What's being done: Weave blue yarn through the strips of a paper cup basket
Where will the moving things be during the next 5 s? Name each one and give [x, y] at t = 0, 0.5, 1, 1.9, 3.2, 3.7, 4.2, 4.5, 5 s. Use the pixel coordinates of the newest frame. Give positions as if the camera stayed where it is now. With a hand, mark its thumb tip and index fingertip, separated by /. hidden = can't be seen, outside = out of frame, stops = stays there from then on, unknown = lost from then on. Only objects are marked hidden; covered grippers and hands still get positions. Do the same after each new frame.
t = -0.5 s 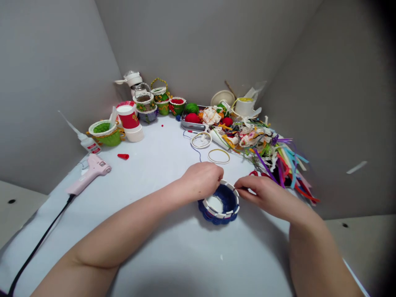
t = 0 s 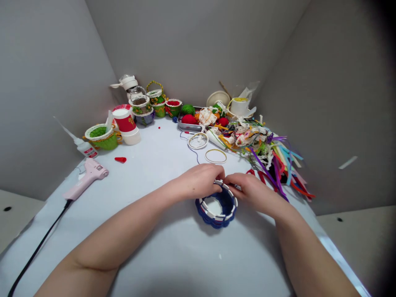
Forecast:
paper cup basket woven with blue yarn: [216, 206] [216, 208] [217, 206] [218, 205] [194, 188] [186, 184] stops
blue yarn strand: [197, 156] [197, 156] [225, 170] [232, 175] [204, 161] [195, 151] [198, 154] [192, 152] [186, 149]
left hand: [220, 187]/[222, 181] [225, 188]/[224, 187] [224, 182]/[221, 184] [223, 182]/[220, 184] [197, 168]/[199, 170] [187, 168]/[189, 167] [195, 165]/[193, 167] [196, 165]/[194, 167] [192, 165]/[194, 166]
right hand: [225, 187]/[224, 193] [227, 186]/[226, 192] [233, 185]/[231, 188] [239, 191]/[240, 196] [207, 172]/[206, 174] [196, 166]/[195, 169] [204, 170]/[204, 174] [205, 169]/[204, 174] [200, 174]/[201, 180]

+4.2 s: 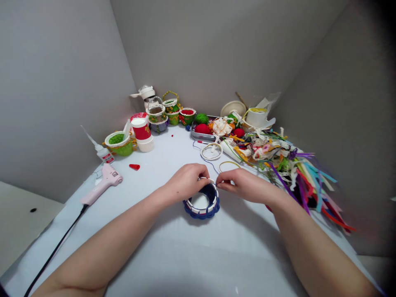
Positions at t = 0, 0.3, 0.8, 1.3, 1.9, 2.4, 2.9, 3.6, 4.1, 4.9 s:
blue yarn strand: [213, 167] [208, 166] [202, 162] [217, 182] [213, 178] [210, 176] [210, 174] [207, 165] [217, 178] [218, 178]
left hand: [211, 180]/[208, 182] [211, 180]/[210, 182] [207, 180]/[208, 181] [209, 181]/[208, 182] [207, 186]/[209, 185] [203, 184]/[201, 188] [200, 184]/[200, 188] [214, 189]/[217, 190] [214, 185]/[215, 187] [214, 185]/[213, 187]
right hand: [220, 186]/[219, 190] [222, 186]/[220, 191] [216, 192]/[217, 198] [230, 190]/[225, 195] [226, 194]/[225, 201] [221, 191]/[222, 197] [220, 192]/[223, 198] [219, 191]/[218, 196] [225, 192]/[226, 198] [225, 198]/[223, 203]

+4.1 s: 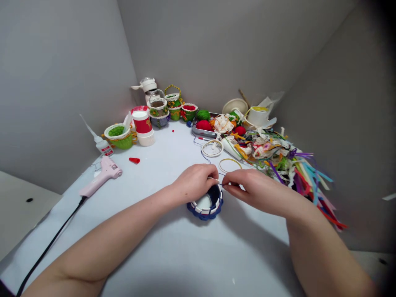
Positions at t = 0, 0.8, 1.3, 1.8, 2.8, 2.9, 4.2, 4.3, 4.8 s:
paper cup basket woven with blue yarn: [205, 202] [205, 201] [206, 202] [206, 202] [222, 202] [223, 203] [211, 180] [211, 180] [213, 184]
blue yarn strand: [219, 173] [218, 174] [220, 174] [219, 173] [217, 171] [218, 171] [216, 156] stops
left hand: [216, 180]/[216, 182] [216, 181]/[214, 182] [216, 181]/[214, 182] [217, 181]/[215, 182] [235, 224]/[219, 204] [234, 225]/[219, 205] [216, 195]/[214, 196] [216, 195]/[215, 195] [214, 193]/[214, 187]
right hand: [227, 187]/[227, 194] [227, 193]/[225, 198] [233, 194]/[230, 201] unknown

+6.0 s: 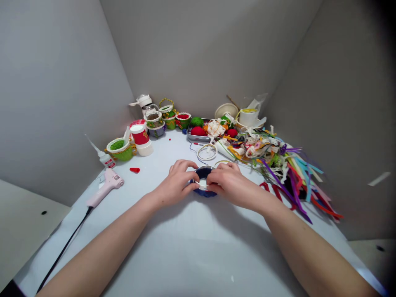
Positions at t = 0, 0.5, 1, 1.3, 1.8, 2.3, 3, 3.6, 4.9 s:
paper cup basket woven with blue yarn: [204, 181] [202, 181] [202, 181] [202, 180] [207, 182] [206, 181] [207, 182] [207, 182] [209, 188]
blue yarn strand: [199, 159] [199, 159] [199, 159] [199, 159] [199, 159] [199, 159] [199, 159] [199, 159] [212, 163]
left hand: [199, 186]/[199, 184] [198, 188]/[203, 180] [197, 185]/[199, 169] [197, 185]/[198, 167] [189, 177]/[199, 172] [189, 176]/[195, 171] [191, 177]/[196, 173] [190, 177]/[195, 175] [208, 171]/[211, 173]
right hand: [210, 185]/[212, 191] [203, 184]/[205, 190] [204, 184]/[208, 191] [204, 184]/[206, 189] [215, 166]/[213, 164] [204, 167]/[200, 164] [201, 170]/[197, 170] [201, 169]/[197, 170] [221, 175]/[219, 178]

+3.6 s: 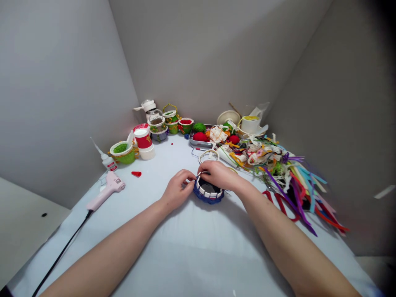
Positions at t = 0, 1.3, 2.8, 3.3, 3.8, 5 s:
paper cup basket woven with blue yarn: [209, 189] [211, 195] [212, 199] [212, 201] [213, 199] [213, 196]
blue yarn strand: [196, 156] [216, 172] [223, 180] [197, 160] [226, 182] [223, 179]
left hand: [192, 183]/[197, 181] [210, 177]/[213, 180] [219, 180]/[219, 183] stops
right hand: [203, 175]/[199, 176] [223, 182]/[221, 185] [230, 184]/[228, 187] [221, 187]/[218, 190] [234, 185]/[231, 189] [230, 181]/[229, 184]

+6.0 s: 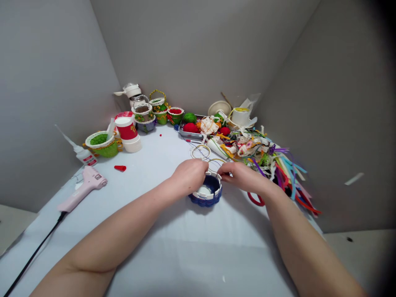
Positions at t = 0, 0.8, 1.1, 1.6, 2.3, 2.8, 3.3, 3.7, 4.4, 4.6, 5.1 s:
paper cup basket woven with blue yarn: [205, 190] [205, 195] [205, 194] [205, 195] [206, 194] [208, 194] [208, 194] [206, 197] [204, 200] stops
blue yarn strand: [214, 170] [216, 173] [216, 173] [209, 163] [217, 172] [216, 171] [218, 168] [213, 167] [217, 173] [217, 174] [214, 169]
left hand: [202, 173]/[203, 176] [213, 175]/[212, 177] [213, 173]/[212, 176] [211, 174]/[210, 178] [213, 174]/[211, 177] [207, 176]/[206, 178] [207, 175]/[210, 174] [207, 179]/[211, 175] [214, 180]/[211, 181] [214, 179]/[211, 181] [211, 177]/[209, 181]
right hand: [222, 178]/[218, 180] [224, 180]/[220, 182] [223, 175]/[219, 178] [215, 182]/[210, 185] [226, 181]/[224, 185] [224, 182]/[222, 186] [224, 181]/[222, 186] [220, 182]/[216, 187] [224, 184]/[221, 187] [225, 181]/[222, 184] [219, 185]/[216, 190]

